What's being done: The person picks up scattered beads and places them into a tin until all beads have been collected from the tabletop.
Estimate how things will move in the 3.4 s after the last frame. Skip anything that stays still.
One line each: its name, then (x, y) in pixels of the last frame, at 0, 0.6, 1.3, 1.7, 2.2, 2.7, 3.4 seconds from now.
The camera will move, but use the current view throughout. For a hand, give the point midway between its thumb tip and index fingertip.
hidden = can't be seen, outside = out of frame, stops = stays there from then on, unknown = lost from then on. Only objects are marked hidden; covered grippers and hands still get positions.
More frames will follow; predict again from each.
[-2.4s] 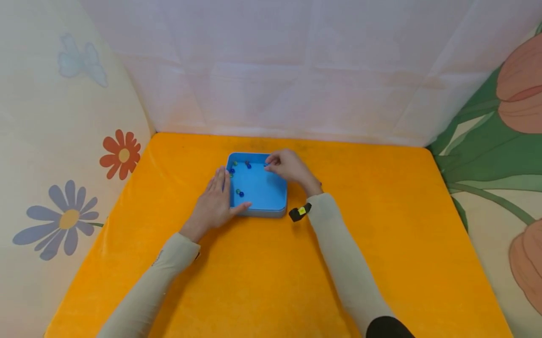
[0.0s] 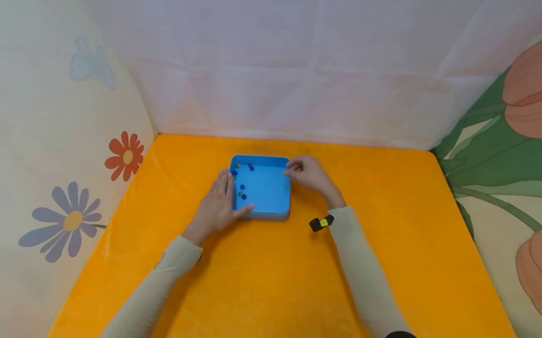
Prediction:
right hand: (276, 170) (307, 181) (313, 188) stops

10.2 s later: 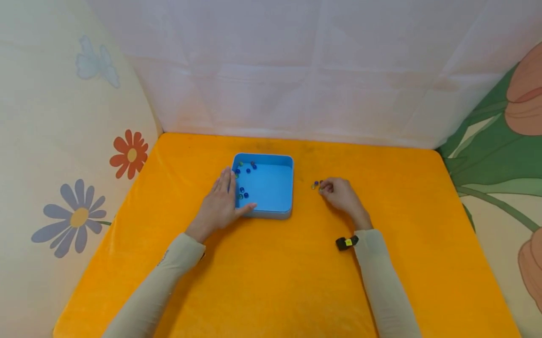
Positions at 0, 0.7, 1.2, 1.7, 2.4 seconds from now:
green glass bead: (320, 188) (318, 185) (308, 179) (286, 167) hidden
right hand: (310, 191) (307, 187) (298, 178) (276, 166) unknown

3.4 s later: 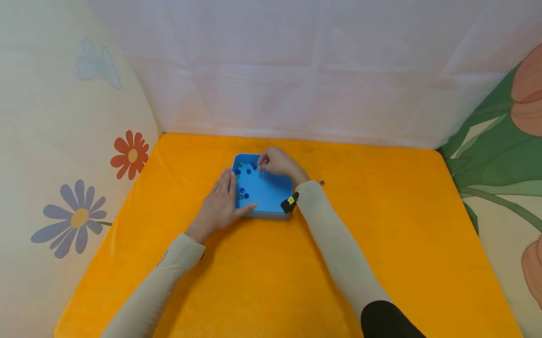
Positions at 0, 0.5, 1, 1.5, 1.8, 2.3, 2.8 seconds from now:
green glass bead: (258, 167) (258, 169) (252, 182) stops
right hand: (250, 167) (248, 166) (256, 163) (288, 164) (305, 173) (313, 183) unknown

